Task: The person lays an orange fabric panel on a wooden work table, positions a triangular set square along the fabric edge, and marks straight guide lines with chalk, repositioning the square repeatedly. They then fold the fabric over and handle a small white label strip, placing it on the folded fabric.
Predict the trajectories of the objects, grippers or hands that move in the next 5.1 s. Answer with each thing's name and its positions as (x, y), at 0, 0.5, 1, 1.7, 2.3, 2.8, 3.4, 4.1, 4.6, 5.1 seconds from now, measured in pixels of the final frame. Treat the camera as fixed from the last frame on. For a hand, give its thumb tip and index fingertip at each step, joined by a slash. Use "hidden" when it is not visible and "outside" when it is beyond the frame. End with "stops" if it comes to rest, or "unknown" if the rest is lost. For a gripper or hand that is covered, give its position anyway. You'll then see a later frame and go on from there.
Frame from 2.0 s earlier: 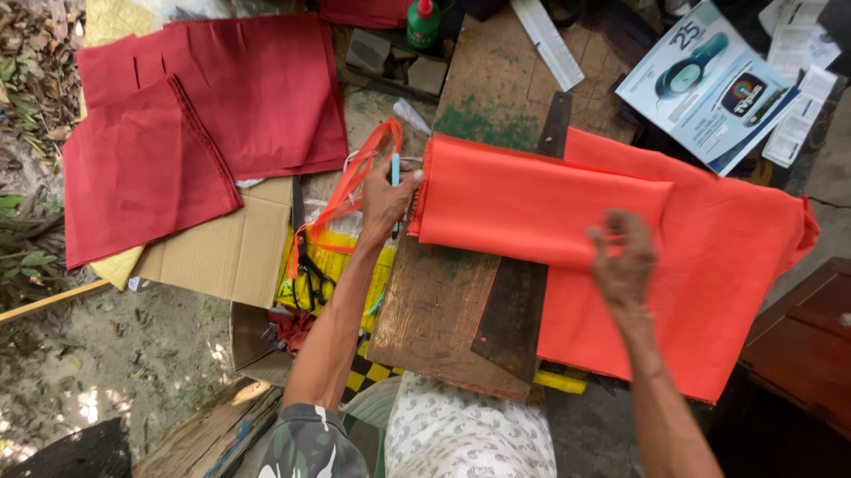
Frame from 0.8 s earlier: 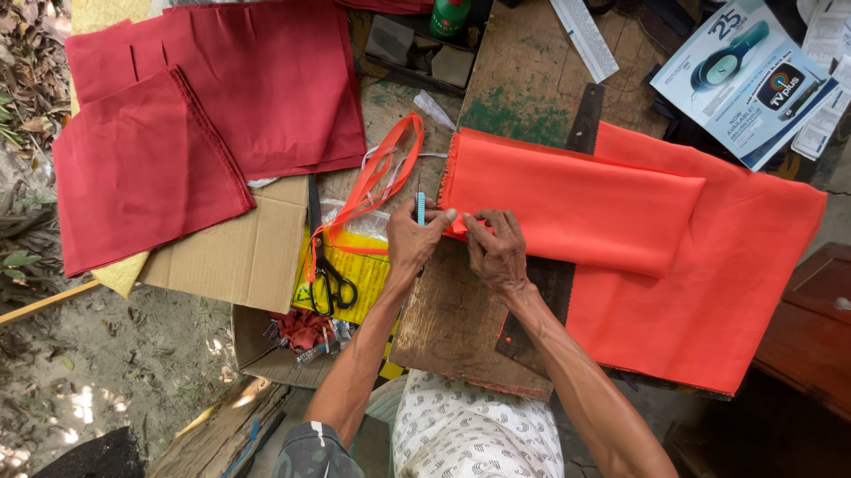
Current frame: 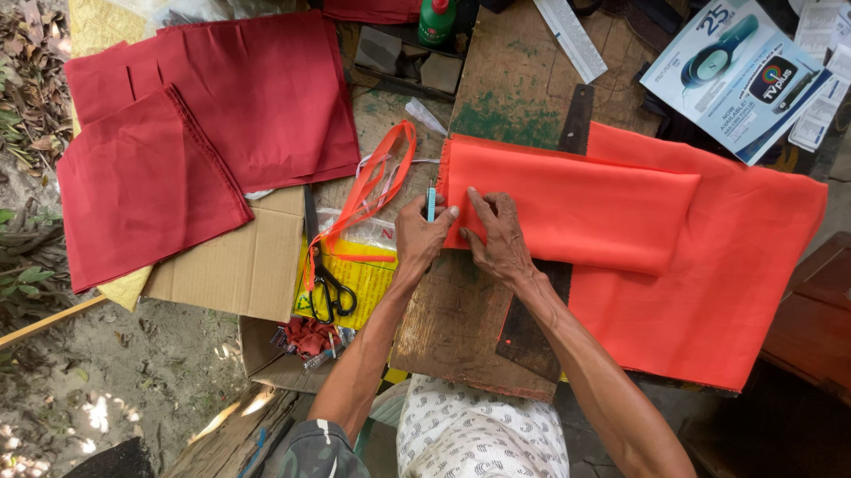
light blue pen: (431, 212) (429, 196) (436, 185) (444, 191) (420, 198) (414, 194) (411, 200) (382, 198) (396, 304) (408, 300)
white printed label strip: (818, 27) (818, 27) (818, 27) (818, 27) (818, 27) (818, 27) (818, 27) (818, 27) (803, 22) (799, 35)
left hand: (452, 208)/(440, 200) (446, 194)/(437, 192) (453, 186)/(448, 179) (472, 191)/(465, 195) (434, 204)/(421, 207) (427, 200)/(418, 203) (420, 200)/(404, 211) (405, 199)/(376, 187) (399, 296)/(392, 281) unknown
right hand: (463, 233)/(471, 188) (476, 238)/(484, 204) (469, 255)/(473, 214) (461, 272)/(457, 246) (532, 251)/(532, 244) (619, 244)/(623, 254) (618, 285)/(629, 289) (709, 198)/(728, 188) (771, 52)/(824, 37) (792, 47)/(820, 38)

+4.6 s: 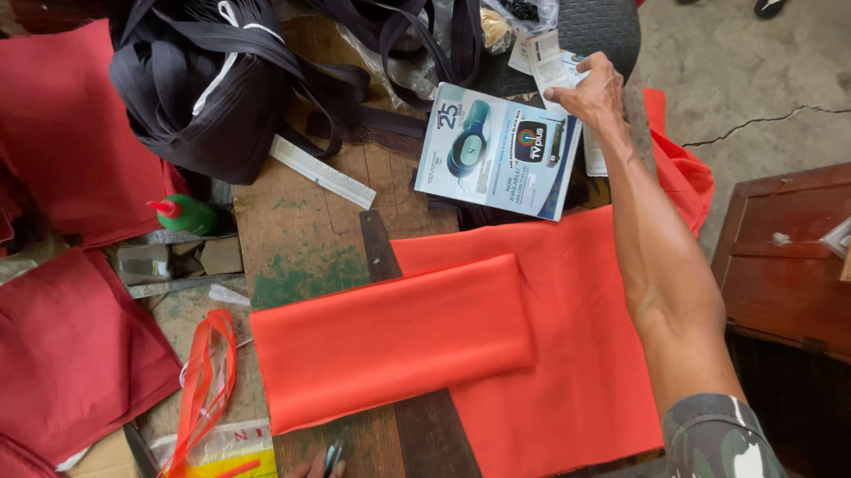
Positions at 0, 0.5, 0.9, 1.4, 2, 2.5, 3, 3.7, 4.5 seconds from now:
light blue pen: (332, 458) (328, 464) (323, 470) outside stops
white printed label strip: (553, 66) (557, 76) (573, 109) (470, 323) (446, 371) (408, 406) (385, 404) (365, 412) (356, 389)
right hand: (550, 92)/(583, 66) (564, 82)/(581, 68) (574, 119)/(576, 107) (485, 302)/(480, 292) (481, 298)/(465, 281) (427, 339)/(419, 317) (414, 339)/(413, 328) (401, 348)/(404, 343) (407, 353)/(403, 346)

